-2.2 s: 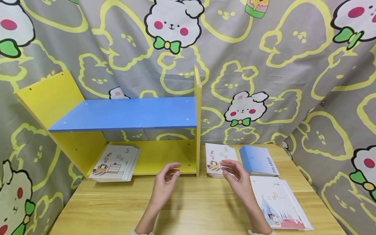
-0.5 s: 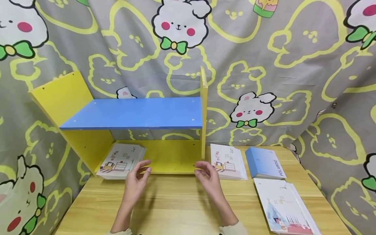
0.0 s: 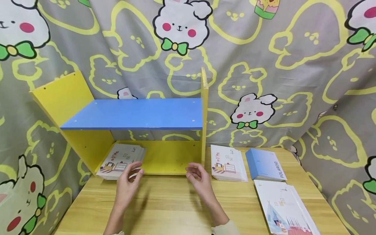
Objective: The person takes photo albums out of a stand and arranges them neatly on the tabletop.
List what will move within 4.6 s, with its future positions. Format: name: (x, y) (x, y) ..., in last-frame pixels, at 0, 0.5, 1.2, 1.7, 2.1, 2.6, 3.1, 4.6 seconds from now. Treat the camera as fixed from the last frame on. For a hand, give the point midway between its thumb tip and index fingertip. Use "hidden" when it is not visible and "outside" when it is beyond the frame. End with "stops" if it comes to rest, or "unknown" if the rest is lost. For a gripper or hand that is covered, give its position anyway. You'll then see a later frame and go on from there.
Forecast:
left hand: (141, 167) (129, 164) (116, 163) (106, 162) (99, 164) (95, 168) (99, 170) (104, 170)
right hand: (187, 170) (180, 171) (170, 172) (162, 173) (158, 175) (153, 176) (146, 176) (134, 174)

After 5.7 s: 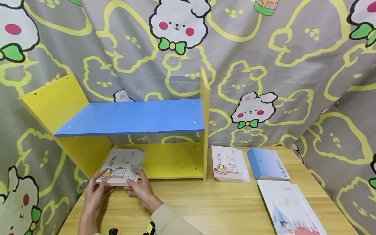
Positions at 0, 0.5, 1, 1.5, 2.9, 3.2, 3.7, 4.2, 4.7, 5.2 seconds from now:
stack of white illustrated photo albums: (120, 166) (121, 166) (121, 167) (121, 167) (128, 168) (131, 168) (137, 167) (143, 166) (147, 166) (154, 168)
left hand: (104, 176) (103, 177) (103, 178) (104, 177) (113, 181) (115, 181) (121, 180) (125, 177) (130, 177) (137, 179)
right hand: (128, 177) (126, 176) (127, 178) (128, 178) (138, 176) (140, 175) (148, 175) (154, 174) (159, 175) (165, 176)

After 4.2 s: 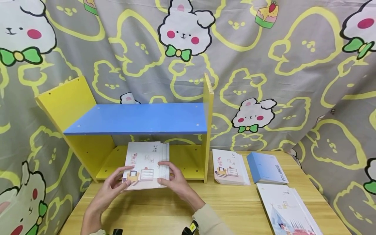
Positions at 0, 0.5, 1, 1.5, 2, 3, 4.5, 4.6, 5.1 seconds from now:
stack of white illustrated photo albums: (147, 165) (151, 166) (158, 167) (163, 168) (170, 168) (178, 169) (192, 171) (194, 172) (200, 174)
left hand: (129, 175) (134, 175) (141, 178) (146, 178) (153, 179) (161, 182) (173, 181) (175, 181) (183, 184)
right hand: (157, 173) (162, 174) (168, 176) (174, 178) (181, 179) (190, 180) (207, 183) (209, 184) (217, 183)

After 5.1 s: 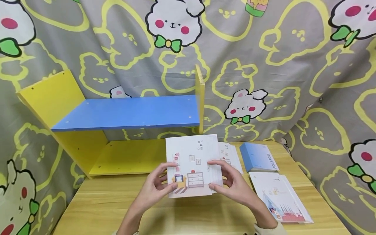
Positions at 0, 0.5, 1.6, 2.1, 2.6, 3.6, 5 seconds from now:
stack of white illustrated photo albums: (193, 166) (201, 166) (212, 168) (217, 170) (223, 172) (229, 181) (232, 193)
left hand: (177, 176) (185, 176) (196, 178) (202, 179) (207, 181) (215, 189) (218, 200)
right hand: (210, 174) (218, 175) (228, 176) (233, 179) (239, 181) (245, 189) (246, 199)

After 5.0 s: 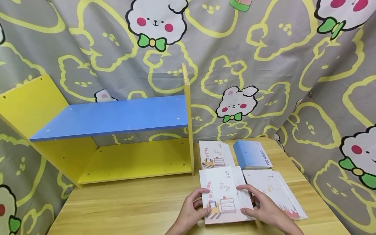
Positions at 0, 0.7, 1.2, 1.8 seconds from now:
right hand: (239, 200) (239, 206) (240, 206) (235, 209)

